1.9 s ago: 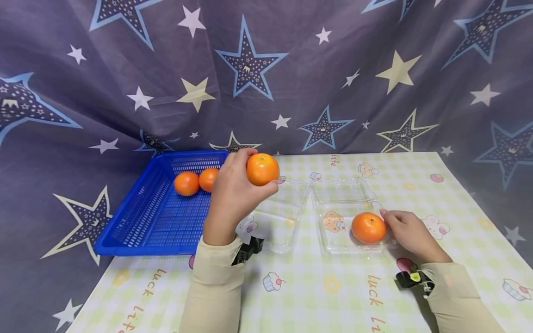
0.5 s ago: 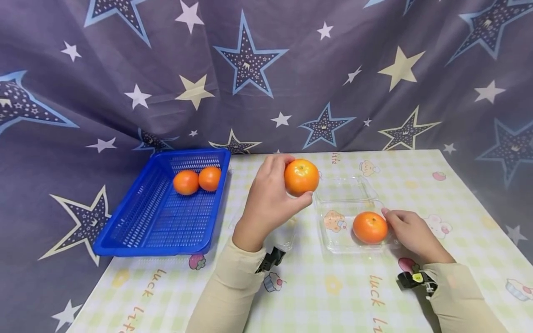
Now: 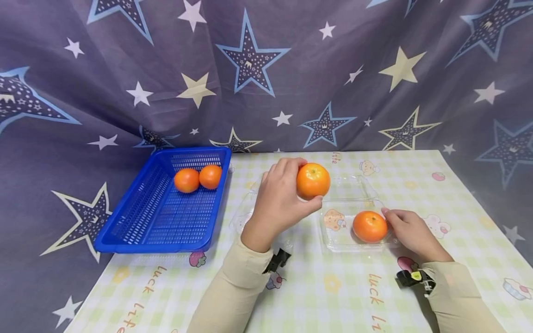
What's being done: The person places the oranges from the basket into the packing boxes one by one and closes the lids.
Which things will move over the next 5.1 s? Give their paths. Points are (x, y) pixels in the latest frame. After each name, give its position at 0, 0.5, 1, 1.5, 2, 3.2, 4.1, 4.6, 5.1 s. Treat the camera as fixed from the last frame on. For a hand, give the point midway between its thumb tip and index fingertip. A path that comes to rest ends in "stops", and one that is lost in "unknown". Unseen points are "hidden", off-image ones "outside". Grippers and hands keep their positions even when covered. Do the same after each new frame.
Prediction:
orange: (312, 180) (326, 194) (334, 208) (341, 215) (344, 219) (344, 223) (344, 226) stops
left hand: (306, 181) (317, 194) (325, 209) (333, 214) (337, 219) (337, 223) (336, 224) (336, 210) (326, 192)
right hand: (373, 213) (373, 213) (374, 213) (375, 211) (374, 211) (375, 210) (374, 211) (376, 213) (384, 196)

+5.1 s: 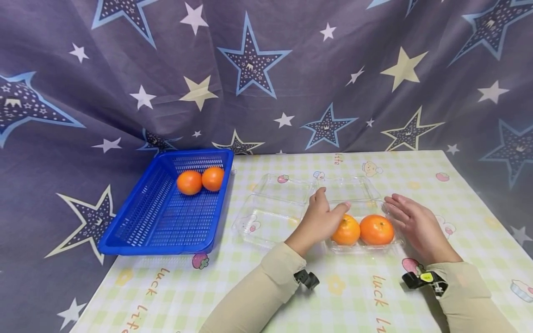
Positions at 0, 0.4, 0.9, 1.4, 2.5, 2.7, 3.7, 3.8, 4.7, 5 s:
left hand: (328, 192) (323, 192) (321, 189) (322, 186) (320, 189) (321, 188) (323, 199) (323, 202) (324, 220) (323, 222)
right hand: (387, 197) (385, 196) (384, 195) (388, 193) (384, 197) (383, 198) (393, 196) (392, 198) (393, 226) (392, 230)

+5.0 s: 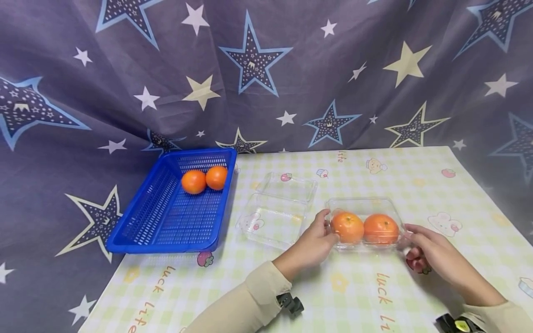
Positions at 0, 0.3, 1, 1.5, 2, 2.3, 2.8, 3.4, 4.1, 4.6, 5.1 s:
orange: (347, 228) (347, 228) (347, 228) (347, 228) (347, 228) (347, 228) (347, 228) (347, 228) (350, 227) (355, 222) (361, 218)
orange: (381, 229) (381, 229) (381, 229) (381, 229) (381, 229) (381, 229) (381, 229) (381, 229) (383, 228) (388, 224) (394, 220)
clear plastic clamshell box: (365, 224) (365, 223) (367, 222) (367, 222) (366, 224) (366, 223) (366, 223) (366, 224) (366, 223) (372, 218) (377, 215)
left hand: (327, 219) (326, 220) (328, 231) (330, 241) (331, 243) (331, 243) (331, 242) (330, 243) (330, 242) (337, 236) (343, 231)
right hand: (396, 228) (396, 234) (396, 243) (397, 244) (396, 245) (396, 244) (396, 244) (395, 243) (395, 243) (402, 238) (406, 233)

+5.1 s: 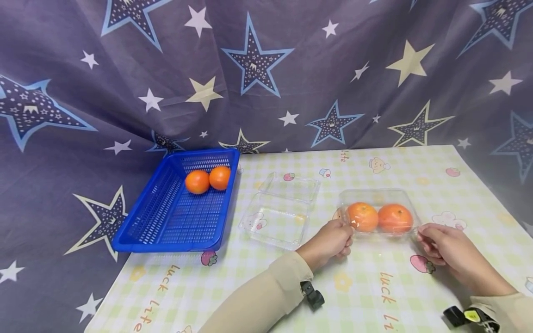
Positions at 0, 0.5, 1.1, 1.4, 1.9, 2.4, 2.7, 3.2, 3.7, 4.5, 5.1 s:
orange: (362, 217) (370, 212) stops
clear plastic clamshell box: (379, 215) (387, 209) stops
left hand: (345, 231) (352, 225) (347, 228) (337, 218) (305, 201) (280, 197) (268, 195) (255, 197) (254, 199) (260, 204) (264, 206)
right hand: (409, 232) (415, 227) (416, 223) (422, 210) (385, 200) (346, 206) (326, 216) (311, 225) (306, 229) (304, 233) (310, 226)

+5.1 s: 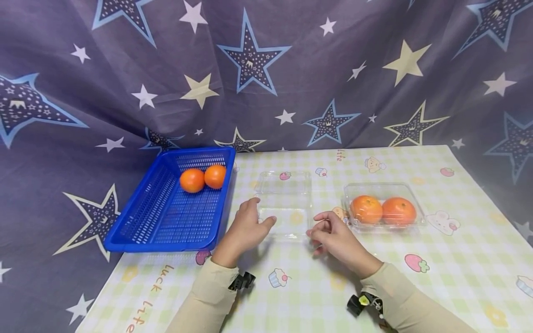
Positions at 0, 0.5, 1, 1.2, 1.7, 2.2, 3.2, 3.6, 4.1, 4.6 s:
left hand: (260, 206) (264, 208) (262, 202) (253, 192) (220, 166) (208, 162) (205, 177) (212, 176) (210, 177) (210, 173)

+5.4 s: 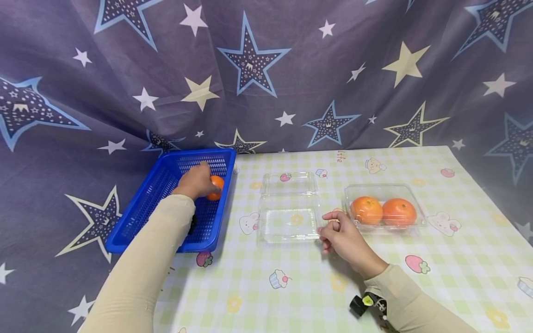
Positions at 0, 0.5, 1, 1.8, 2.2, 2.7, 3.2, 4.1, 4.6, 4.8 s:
orange: (214, 188) (213, 190) (212, 189) (209, 176) (209, 172) (213, 168) (226, 168) (251, 171) (274, 185) (279, 189)
left hand: (209, 184) (209, 188) (207, 188) (205, 177) (205, 172) (210, 167) (224, 167) (248, 170) (270, 185) (275, 190)

